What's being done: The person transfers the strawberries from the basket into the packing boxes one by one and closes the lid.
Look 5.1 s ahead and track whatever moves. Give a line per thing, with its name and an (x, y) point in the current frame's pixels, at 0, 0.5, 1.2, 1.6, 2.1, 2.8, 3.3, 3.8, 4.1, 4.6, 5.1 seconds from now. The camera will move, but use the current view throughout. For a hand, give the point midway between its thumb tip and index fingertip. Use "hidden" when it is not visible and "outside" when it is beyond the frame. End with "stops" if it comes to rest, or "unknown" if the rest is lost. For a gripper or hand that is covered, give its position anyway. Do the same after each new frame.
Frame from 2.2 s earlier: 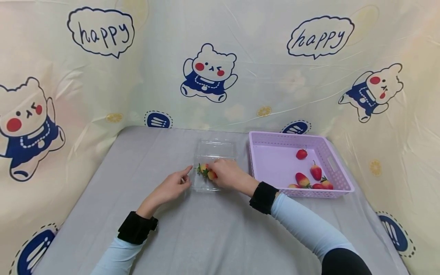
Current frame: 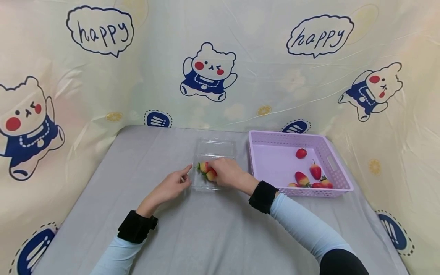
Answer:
right hand: (204, 175) (207, 171) (214, 164) (223, 161) (237, 156) (254, 156) (262, 162) (270, 166) (276, 173) (281, 180) (283, 184)

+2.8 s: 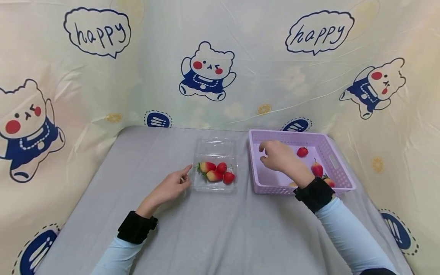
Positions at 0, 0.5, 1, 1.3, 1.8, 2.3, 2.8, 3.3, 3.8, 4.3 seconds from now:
red and yellow strawberry: (293, 185) (293, 185) (293, 185) (293, 185) (293, 185) (291, 184) (290, 183) (288, 181) (285, 179) (283, 176)
right hand: (254, 156) (262, 161) (270, 165) (276, 172) (282, 179) (284, 184) (284, 185) (280, 183) (278, 180) (276, 177)

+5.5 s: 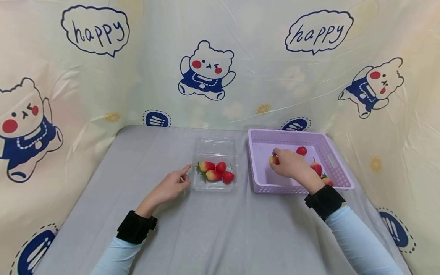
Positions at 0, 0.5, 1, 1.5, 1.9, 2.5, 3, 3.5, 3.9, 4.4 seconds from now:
red and yellow strawberry: (274, 160) (269, 158) (263, 157) (257, 157) (250, 157) (237, 161) (225, 165) (213, 169) (209, 169) (206, 168)
right hand: (265, 161) (259, 158) (253, 157) (247, 157) (240, 158) (229, 162) (217, 167) (204, 170) (199, 170) (198, 169)

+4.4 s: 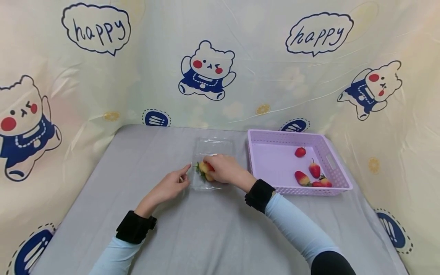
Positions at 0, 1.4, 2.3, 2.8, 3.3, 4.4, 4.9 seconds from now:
right hand: (198, 169) (207, 170) (213, 168) (220, 165) (232, 162) (259, 164) (272, 169)

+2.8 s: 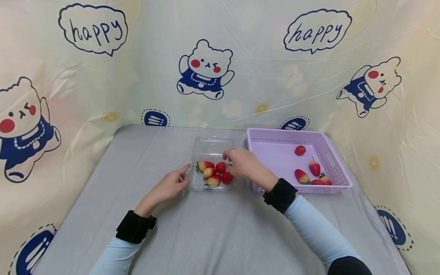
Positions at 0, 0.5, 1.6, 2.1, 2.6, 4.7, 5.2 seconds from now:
large red strawberry with yellow top: (302, 176) (302, 176) (302, 176) (302, 176) hidden hidden (293, 174)
right hand: (219, 164) (231, 161) (258, 163) (271, 168) (281, 174) unknown

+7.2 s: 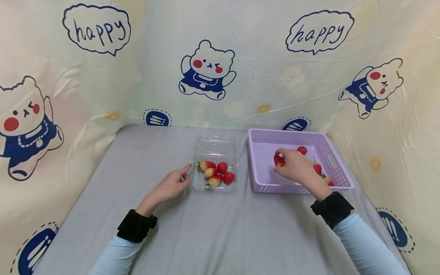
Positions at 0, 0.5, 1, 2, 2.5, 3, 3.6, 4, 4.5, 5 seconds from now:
large red strawberry with yellow top: (280, 161) (274, 160) (268, 158) (251, 157) (241, 159) (231, 166) (221, 170) (219, 171) (221, 170) (219, 172)
right hand: (268, 163) (263, 161) (256, 159) (240, 157) (229, 161) (220, 168) (212, 172) stops

